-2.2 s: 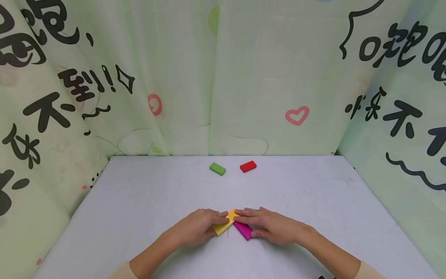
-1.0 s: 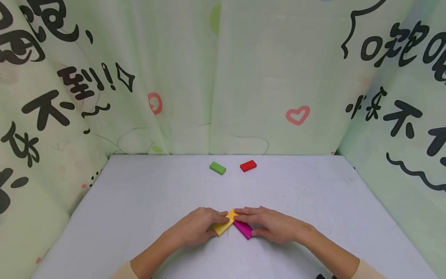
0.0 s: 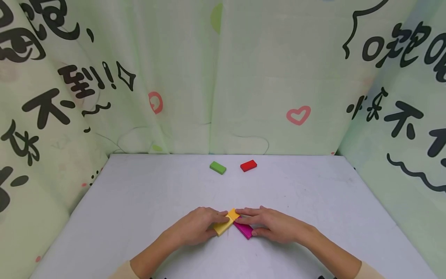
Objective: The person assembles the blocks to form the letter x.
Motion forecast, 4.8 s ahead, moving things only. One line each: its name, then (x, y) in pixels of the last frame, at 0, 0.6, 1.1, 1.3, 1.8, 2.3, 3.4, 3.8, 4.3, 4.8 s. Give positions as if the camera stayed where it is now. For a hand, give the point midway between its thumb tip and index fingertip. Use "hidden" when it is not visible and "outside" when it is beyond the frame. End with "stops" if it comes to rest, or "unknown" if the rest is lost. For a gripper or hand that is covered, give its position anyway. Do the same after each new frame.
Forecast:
right hand: (249, 225) (250, 225) (251, 225) (251, 225) (251, 224) (251, 224) (254, 218) (255, 214) (255, 209) (256, 199)

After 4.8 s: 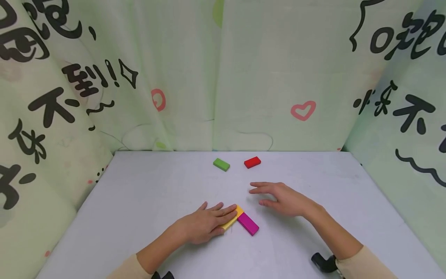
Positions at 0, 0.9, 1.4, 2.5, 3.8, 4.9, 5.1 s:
right hand: (260, 197) (264, 178) (264, 172) (262, 161) (255, 162) stops

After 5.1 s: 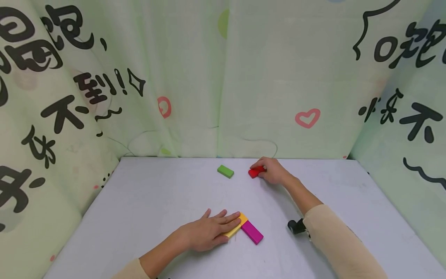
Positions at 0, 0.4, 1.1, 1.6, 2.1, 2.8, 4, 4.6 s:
red rectangular block: (256, 171) (258, 173) (258, 180) (256, 191) (256, 200) (255, 207) (252, 210) (251, 211)
right hand: (260, 170) (261, 172) (261, 179) (258, 191) (258, 200) (257, 206) (254, 211) (253, 211)

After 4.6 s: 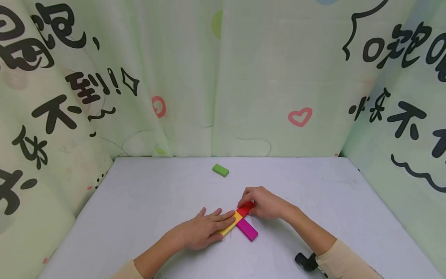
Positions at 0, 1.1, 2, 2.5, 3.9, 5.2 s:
right hand: (248, 209) (248, 209) (250, 208) (250, 211) (250, 225) (251, 225)

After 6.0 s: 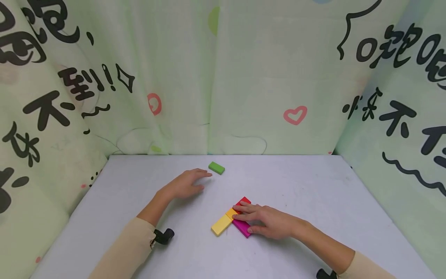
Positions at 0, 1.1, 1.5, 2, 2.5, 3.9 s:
left hand: (214, 180) (220, 165) (224, 165) (224, 168) (224, 168) (221, 173)

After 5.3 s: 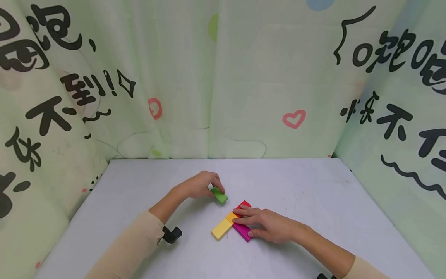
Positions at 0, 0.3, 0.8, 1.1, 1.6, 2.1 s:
green rectangular block: (220, 195) (218, 198) (219, 203) (221, 206) stops
left hand: (226, 194) (225, 197) (226, 202) (228, 205) stops

